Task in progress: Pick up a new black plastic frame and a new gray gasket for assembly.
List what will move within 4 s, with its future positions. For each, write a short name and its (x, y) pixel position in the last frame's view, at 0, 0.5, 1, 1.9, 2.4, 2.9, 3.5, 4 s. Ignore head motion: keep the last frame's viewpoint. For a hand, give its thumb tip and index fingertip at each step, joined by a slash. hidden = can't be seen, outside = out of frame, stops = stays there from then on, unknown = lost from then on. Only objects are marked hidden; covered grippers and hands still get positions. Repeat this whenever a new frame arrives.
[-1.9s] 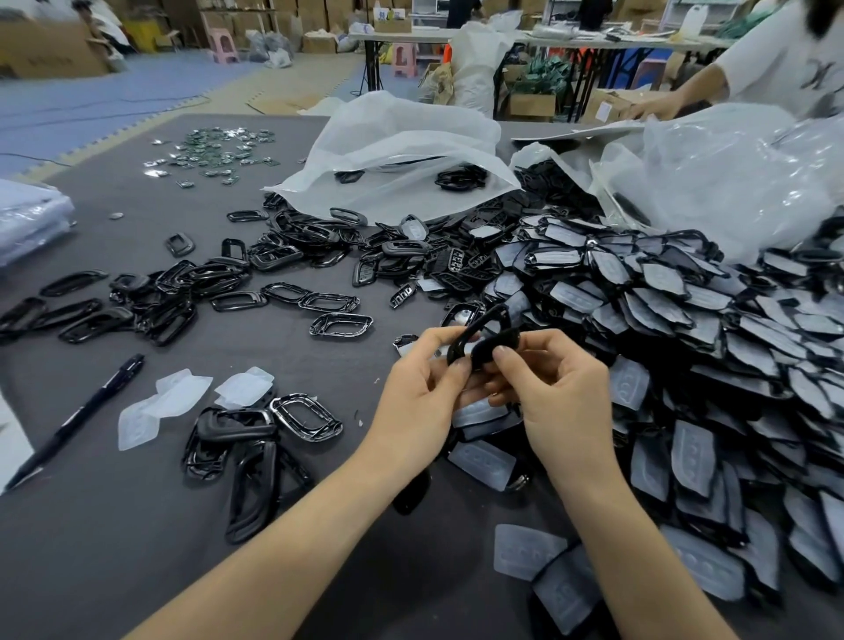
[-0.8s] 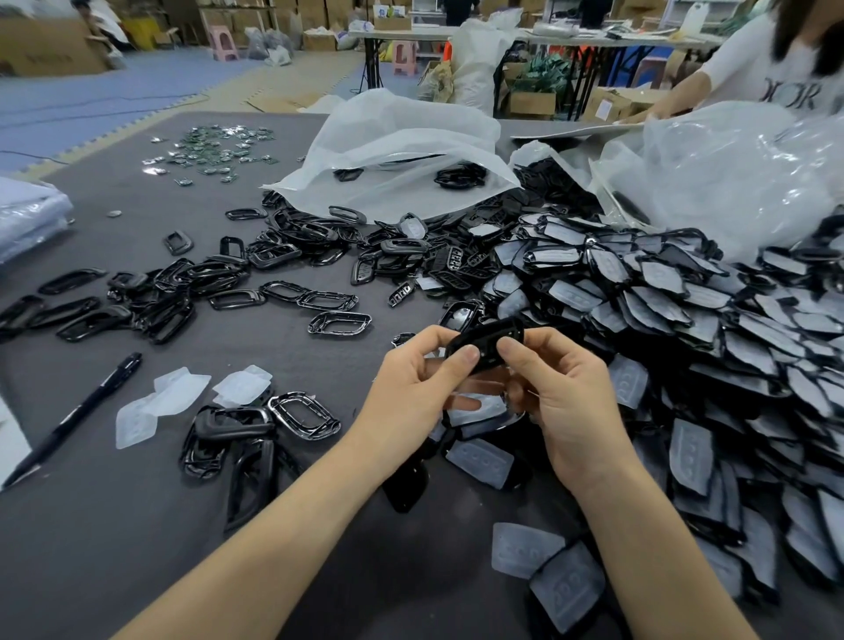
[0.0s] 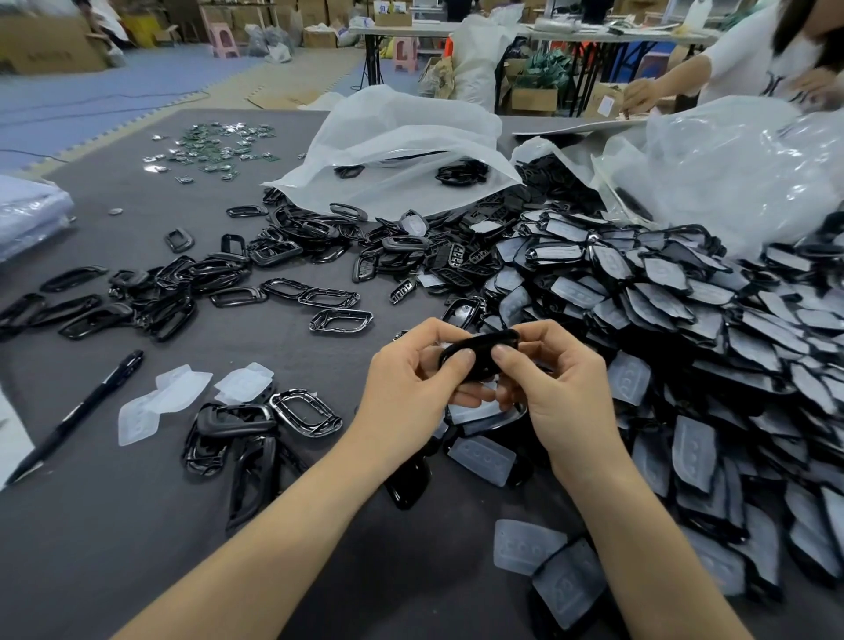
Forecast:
black plastic frame: (479, 351) (478, 355) (468, 351) (433, 337) (448, 343) (489, 371) stops
translucent gray gasket: (529, 546) (529, 546) (529, 546) (515, 547) (523, 366) (558, 341) (559, 344) (556, 359)
left hand: (467, 354)/(479, 353) (470, 359)/(481, 357) (462, 355)/(479, 349) (428, 334)/(439, 318) (443, 343)/(457, 333) (479, 375)/(503, 360) stops
right hand: (494, 349)/(498, 350) (498, 348)/(494, 348) (485, 344)/(488, 327) (517, 526)/(518, 501) (528, 361)/(541, 349) (572, 330)/(574, 337) (541, 350)/(560, 352) (553, 352)/(557, 342)

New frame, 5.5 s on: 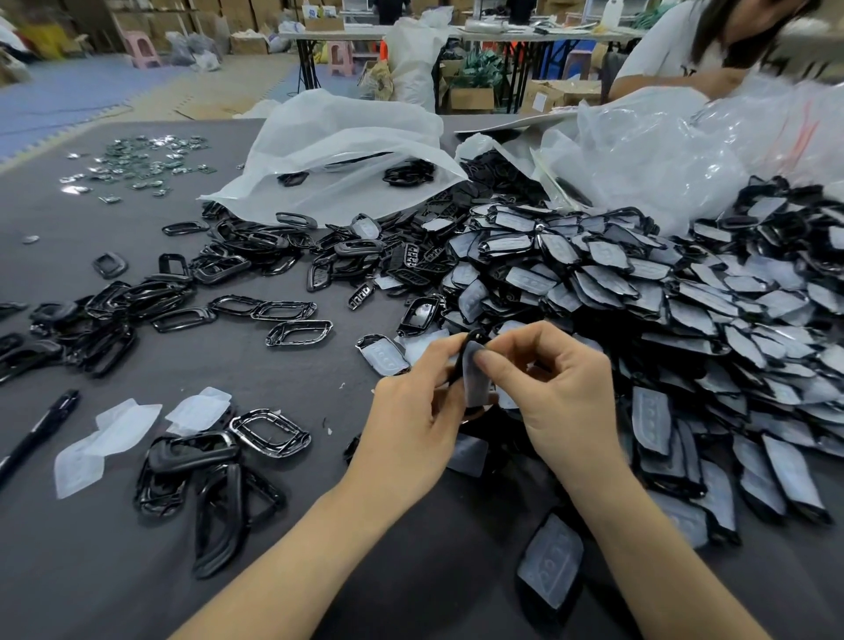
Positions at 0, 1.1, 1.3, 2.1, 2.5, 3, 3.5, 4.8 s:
black plastic frame: (467, 367) (468, 368) (470, 369) (485, 375) (485, 376) (485, 374) (476, 383) (498, 360)
translucent gray gasket: (476, 373) (477, 373) (478, 374) (487, 380) (485, 377) (486, 372) (480, 381) (506, 362)
left hand: (464, 375)/(486, 339) (462, 384)/(480, 342) (464, 379)/(481, 336) (476, 390)/(501, 337) (463, 376)/(497, 337) (480, 377)/(497, 336) (475, 371)/(492, 364) (479, 372)/(501, 355)
right hand: (471, 352)/(484, 356) (476, 346)/(485, 351) (478, 346)/(504, 338) (480, 357)/(486, 342) (481, 347)/(497, 345) (486, 338)/(490, 342) (495, 358)/(477, 346) (507, 340)/(510, 348)

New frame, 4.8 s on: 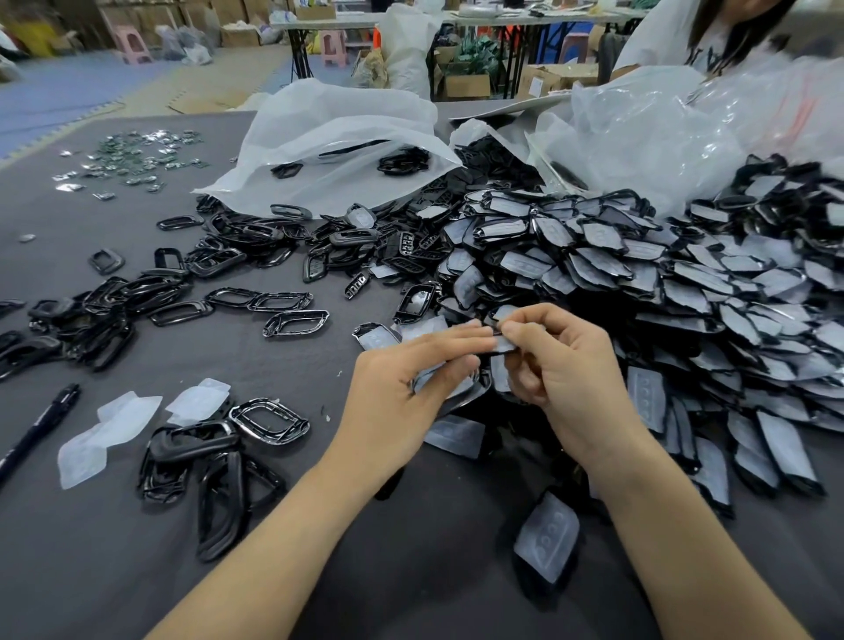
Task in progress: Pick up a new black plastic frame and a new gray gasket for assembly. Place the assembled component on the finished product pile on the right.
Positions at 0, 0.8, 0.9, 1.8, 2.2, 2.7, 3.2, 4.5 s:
black plastic frame: (491, 343) (470, 349) (473, 350) (607, 231) (593, 233) hidden hidden hidden
black plastic frame: (295, 325) (295, 325) (295, 325) (295, 325) (295, 325) (304, 318) hidden (428, 291)
black button insert: (356, 285) (356, 285) (356, 285) (356, 285) (356, 285) (356, 285) hidden (459, 295)
left hand: (472, 354)/(493, 337) (439, 334)/(475, 333) (443, 335)/(478, 331) (385, 350)/(376, 315) (385, 359)/(379, 315) (305, 323)/(320, 303) (350, 279)/(342, 300) (420, 310)/(441, 317)
right hand: (500, 323)/(502, 330) (494, 321)/(472, 346) (494, 320)/(476, 344) (607, 222)/(615, 214) (594, 223)/(593, 219) (444, 327)/(443, 319) (452, 329)/(451, 323) (471, 296)/(470, 302)

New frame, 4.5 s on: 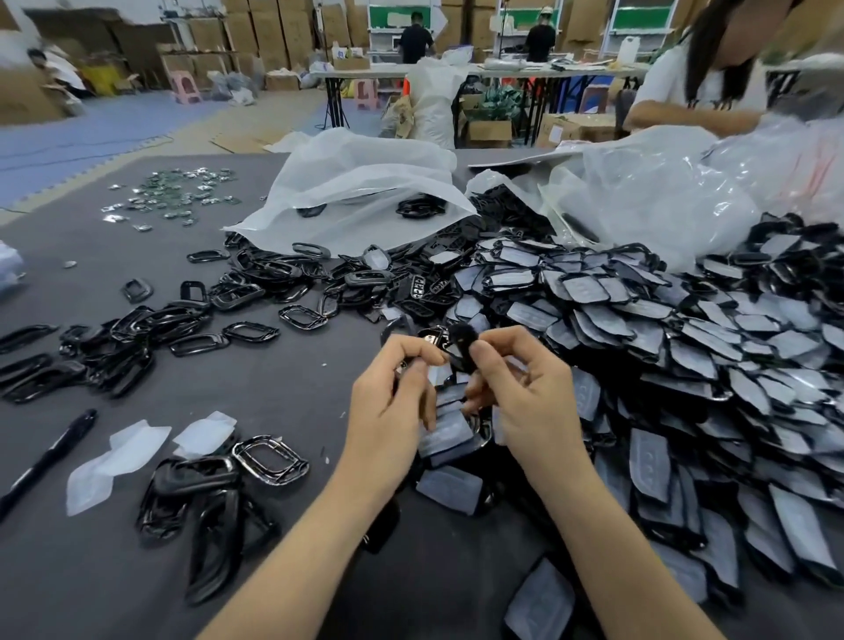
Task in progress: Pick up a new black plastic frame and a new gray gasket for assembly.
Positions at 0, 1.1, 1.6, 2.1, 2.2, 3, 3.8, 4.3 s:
black plastic frame: (429, 343) (426, 340) (425, 338) (424, 337) (422, 339) (409, 332) stops
black button insert: (463, 343) (485, 342) (485, 342) (480, 343) (476, 347) (458, 348) (471, 332) (469, 344)
left hand: (422, 359)/(442, 367) (442, 354)/(418, 301) (442, 351)/(425, 304) (436, 354)/(424, 307) (436, 354)/(423, 311) (420, 347)/(417, 314) (415, 344)/(432, 322) (407, 345)/(421, 330)
right hand: (473, 347)/(471, 354) (501, 332)/(482, 358) (499, 339)/(484, 360) (473, 352)/(481, 358) (467, 355)/(480, 361) (461, 350)/(437, 370) (468, 348)/(442, 351) (457, 363)/(445, 368)

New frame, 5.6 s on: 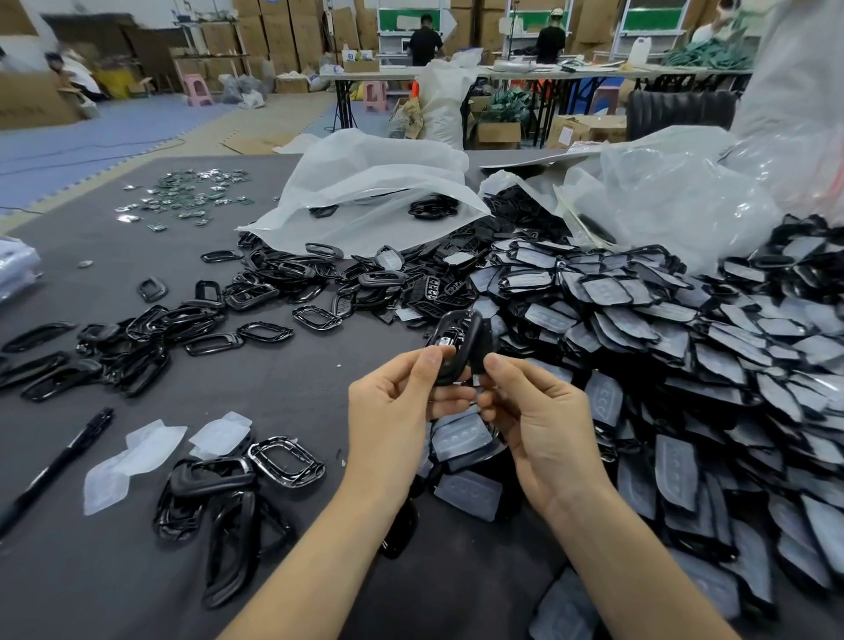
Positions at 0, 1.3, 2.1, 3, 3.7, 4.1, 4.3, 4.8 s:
black plastic frame: (454, 346) (484, 368) (479, 357) (438, 368) (398, 355) (400, 357) (400, 356) (340, 362)
black button insert: (481, 346) (489, 366) (482, 356) hidden hidden hidden hidden hidden
left hand: (438, 347)/(459, 351) (478, 378)/(484, 366) (454, 356)/(471, 360) (435, 369)/(448, 355) (395, 353)/(407, 338) (398, 353)/(412, 340) (396, 351)/(406, 339) (335, 364)/(328, 352)
right hand: (486, 361)/(475, 367) (493, 357)/(499, 342) (512, 348)/(503, 352) (543, 325)/(526, 337) (519, 508)/(508, 482) (475, 508)/(490, 469) (478, 510)/(490, 473) (459, 361)/(447, 364)

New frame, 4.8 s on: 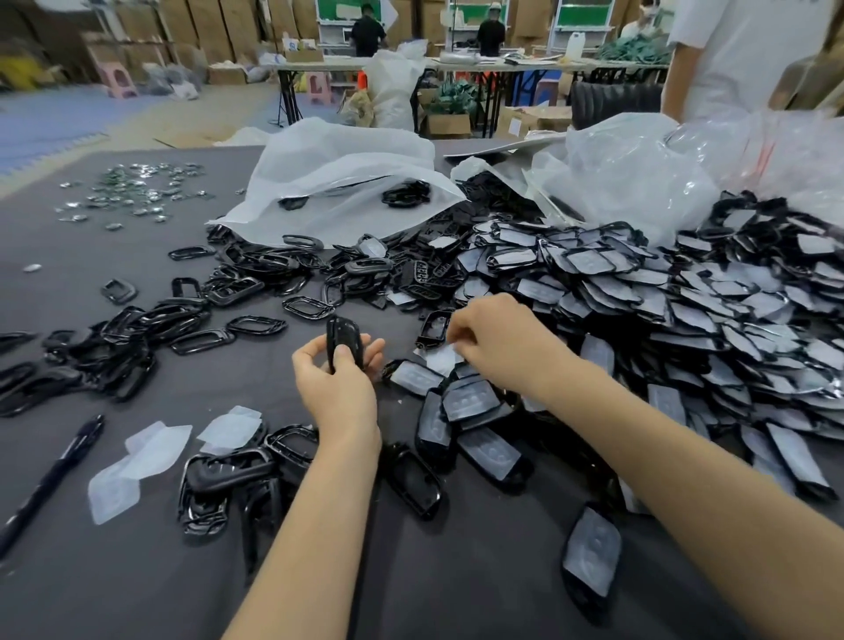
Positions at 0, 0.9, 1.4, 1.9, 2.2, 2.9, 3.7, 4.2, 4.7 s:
black plastic frame: (344, 346) (373, 331) (434, 335) (440, 341) (443, 340) (458, 343) (478, 344) (490, 354) (501, 354)
translucent gray gasket: (444, 358) (461, 308) (515, 322) (522, 326) (531, 342) (523, 346) (488, 348) (500, 354) (506, 357)
left hand: (338, 349)/(333, 336) (366, 328)/(370, 313) (429, 332)/(440, 315) (436, 337)/(448, 322) (440, 336)/(451, 322) (456, 342)/(467, 328) (492, 345)/(495, 326) (501, 362)/(507, 319) (512, 359)/(521, 322)
right hand: (462, 335)/(449, 339) (464, 291)/(466, 291) (527, 329)/(515, 306) (524, 329)/(514, 320) (525, 323)/(522, 327) (522, 317)/(520, 332) (497, 334)/(508, 332) (499, 338)/(510, 343) (507, 340)/(510, 329)

